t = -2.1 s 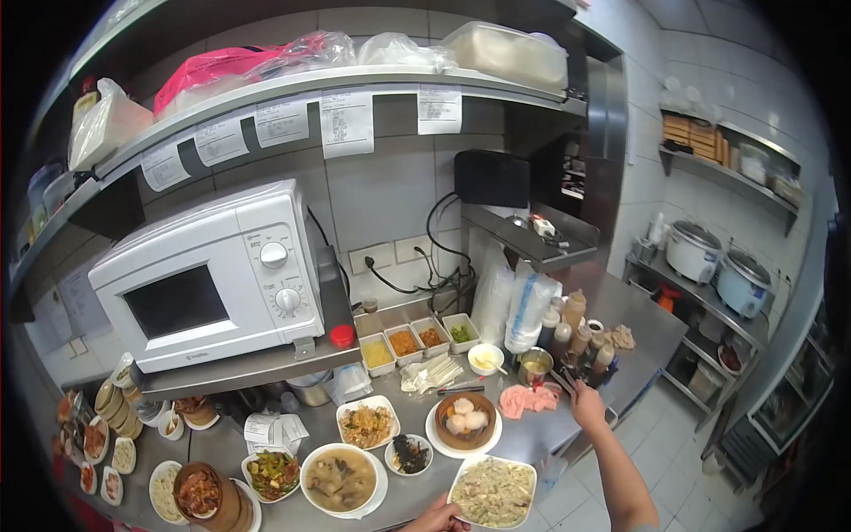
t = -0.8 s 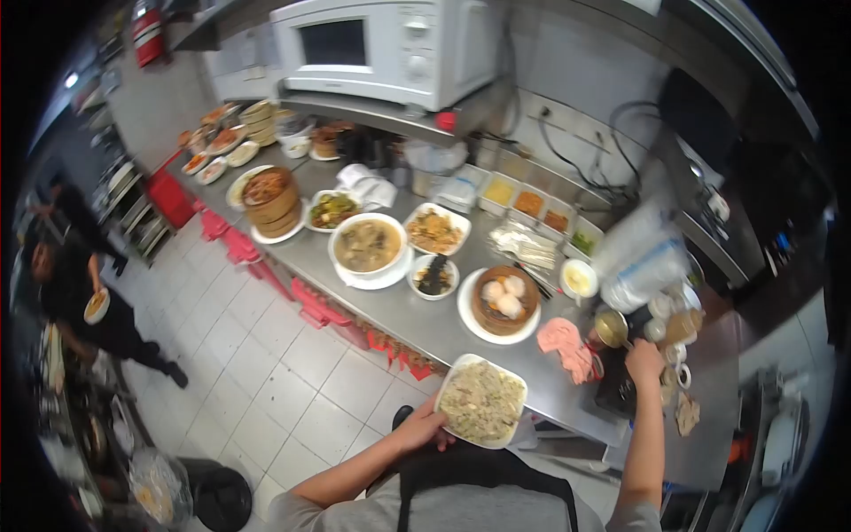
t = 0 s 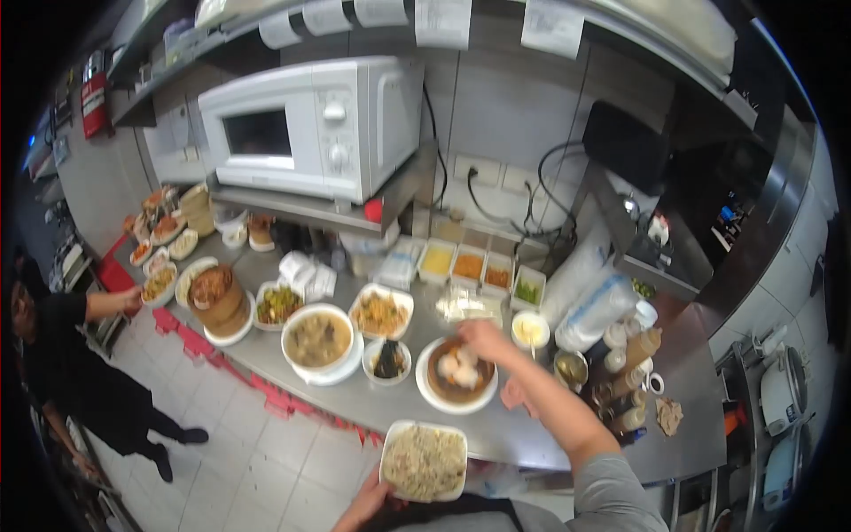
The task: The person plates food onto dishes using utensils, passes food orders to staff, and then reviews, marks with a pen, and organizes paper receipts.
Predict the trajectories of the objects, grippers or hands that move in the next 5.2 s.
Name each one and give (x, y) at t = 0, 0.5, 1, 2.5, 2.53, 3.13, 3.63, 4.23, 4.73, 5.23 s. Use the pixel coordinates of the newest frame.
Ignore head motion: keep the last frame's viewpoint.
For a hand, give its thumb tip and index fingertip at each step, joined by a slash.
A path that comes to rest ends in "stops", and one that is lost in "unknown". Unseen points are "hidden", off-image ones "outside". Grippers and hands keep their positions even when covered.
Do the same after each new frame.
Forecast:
white square plate of fried rice: (424, 462) (405, 434) (385, 405) (632, 380) (634, 380) (683, 369) stops
white square plate of orange stir-fry: (380, 313) (419, 305) (469, 294) (675, 336) stops
brown wiping cloth: (668, 416) (668, 416) (668, 416) (668, 416) (668, 416) (668, 416) (668, 416) (668, 416) (566, 458) (409, 391)

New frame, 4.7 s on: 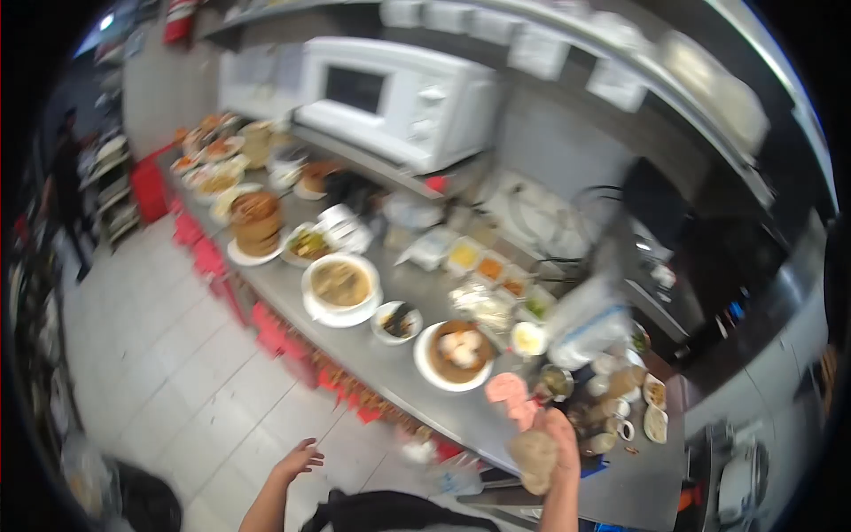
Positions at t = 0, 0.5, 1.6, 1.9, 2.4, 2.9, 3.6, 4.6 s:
brown wiping cloth: (535, 459) (402, 361) (442, 406) (407, 398) (404, 380) (403, 382) (396, 379) (485, 421)
left hand: (318, 458)/(321, 451) (304, 494)/(302, 496) (347, 444)/(353, 445) (334, 431)/(343, 425) (328, 392)/(326, 386) (398, 428)/(396, 420) (400, 438)/(398, 428) (468, 448)/(473, 432)
right hand: (558, 425)/(549, 425) (375, 391)/(371, 370) (427, 409)/(433, 410) (393, 407)/(395, 403) (377, 391)/(375, 383) (379, 391)/(376, 383) (378, 391)/(377, 384) (459, 450)/(458, 420)

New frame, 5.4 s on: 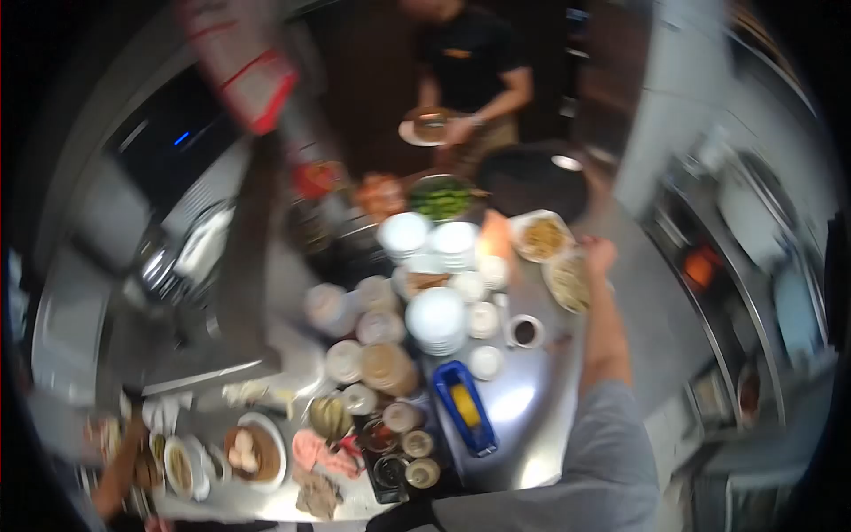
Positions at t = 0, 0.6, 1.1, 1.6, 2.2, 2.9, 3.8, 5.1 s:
bamboo steamer of dumplings on a white plate: (104, 446) (104, 446) (104, 446) (179, 521) (212, 504) (662, 395) (614, 252) (614, 251)
small seasoning shaker bottle: hidden hidden hidden hidden hidden (400, 421) (400, 421) (337, 413)
left hand: (163, 522)/(150, 515) (146, 516)/(143, 510) (157, 521)/(157, 518) outside outside/(182, 528) (181, 490)/(196, 464) (181, 473)/(215, 439) (143, 504)/(149, 477)
right hand: (587, 239)/(589, 240) (599, 203)/(599, 203) outside (144, 502)/(158, 511) (175, 499)/(171, 496) (683, 397)/(676, 383) (631, 285)/(631, 294) (352, 431)/(341, 402)

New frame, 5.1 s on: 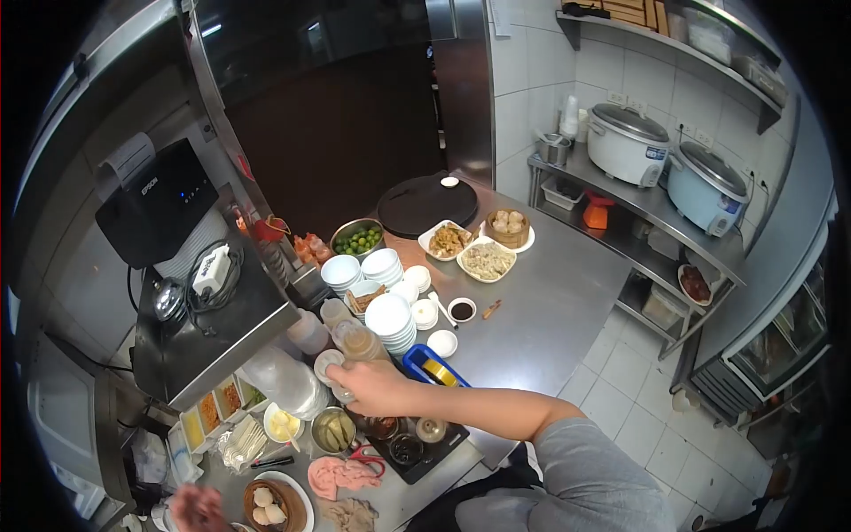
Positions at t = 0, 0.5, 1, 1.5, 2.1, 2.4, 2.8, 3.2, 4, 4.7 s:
small seasoning shaker bottle: (340, 386) (435, 300) (493, 246) (528, 213) (515, 220) (518, 214) (530, 224) (530, 218) (502, 197) (361, 354)
left hand: (182, 531)/(184, 496) (191, 275)/(151, 274) (220, 282)/(162, 289) (166, 325)/(141, 316) (161, 340)/(142, 324) (163, 342)/(141, 324) (163, 340)/(143, 323) (166, 328)/(149, 320) (181, 285)/(163, 295) (182, 278)/(163, 298)
right hand: (357, 397)/(340, 371) (524, 197)/(523, 180) (520, 222)/(510, 207) (532, 223)/(526, 204) (525, 222)/(519, 211) (529, 214)/(523, 205) (539, 224)/(534, 217) (538, 217)/(534, 211) (503, 206)/(497, 186) (367, 365)/(328, 330)

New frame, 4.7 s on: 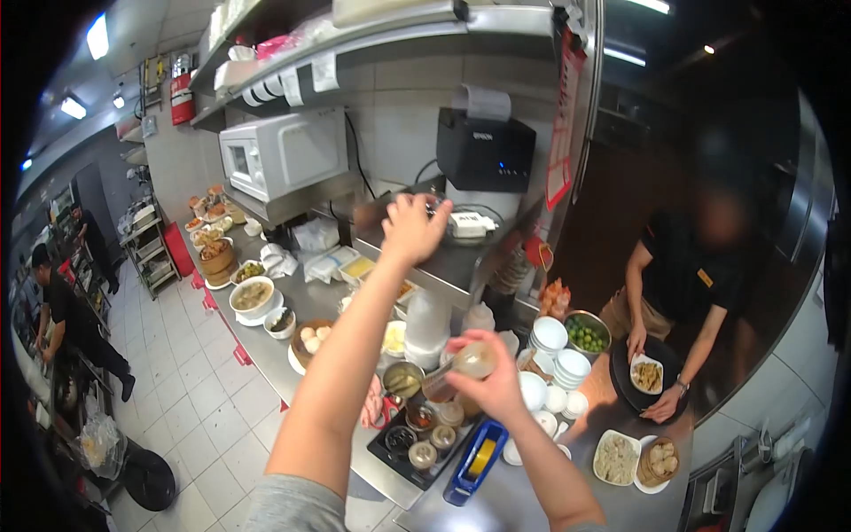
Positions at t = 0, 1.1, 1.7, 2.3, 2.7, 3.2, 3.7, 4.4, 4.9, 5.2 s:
short paper receipt: (324, 72) (324, 72) (324, 72) (250, 324) (264, 348) stops
red pen: hidden hidden (364, 338) (364, 338) (323, 345) (265, 355) (267, 362) (263, 355) (269, 359) (263, 364)

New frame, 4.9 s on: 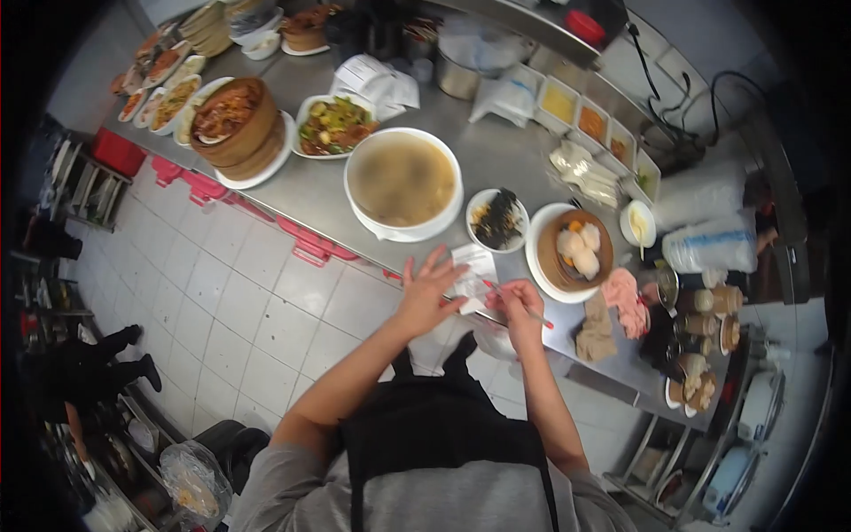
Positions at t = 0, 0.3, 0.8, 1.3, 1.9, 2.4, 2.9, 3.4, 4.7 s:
short paper receipt: (473, 277) (474, 277) (475, 277) (476, 276) (506, 275) hidden hidden hidden hidden
red pen: (517, 305) (499, 311) (498, 315) (498, 324) (622, 301) hidden hidden hidden hidden
left hand: (463, 302)/(466, 268) (464, 302)/(466, 269) (464, 302)/(467, 268) (463, 302)/(466, 268) (498, 291)/(513, 253) unknown
right hand: (505, 290)/(502, 287) (484, 299)/(485, 299) (483, 301)/(483, 301) (484, 310)/(484, 308) (614, 313)/(627, 302) (625, 311)/(630, 298) (620, 312)/(625, 300) stops

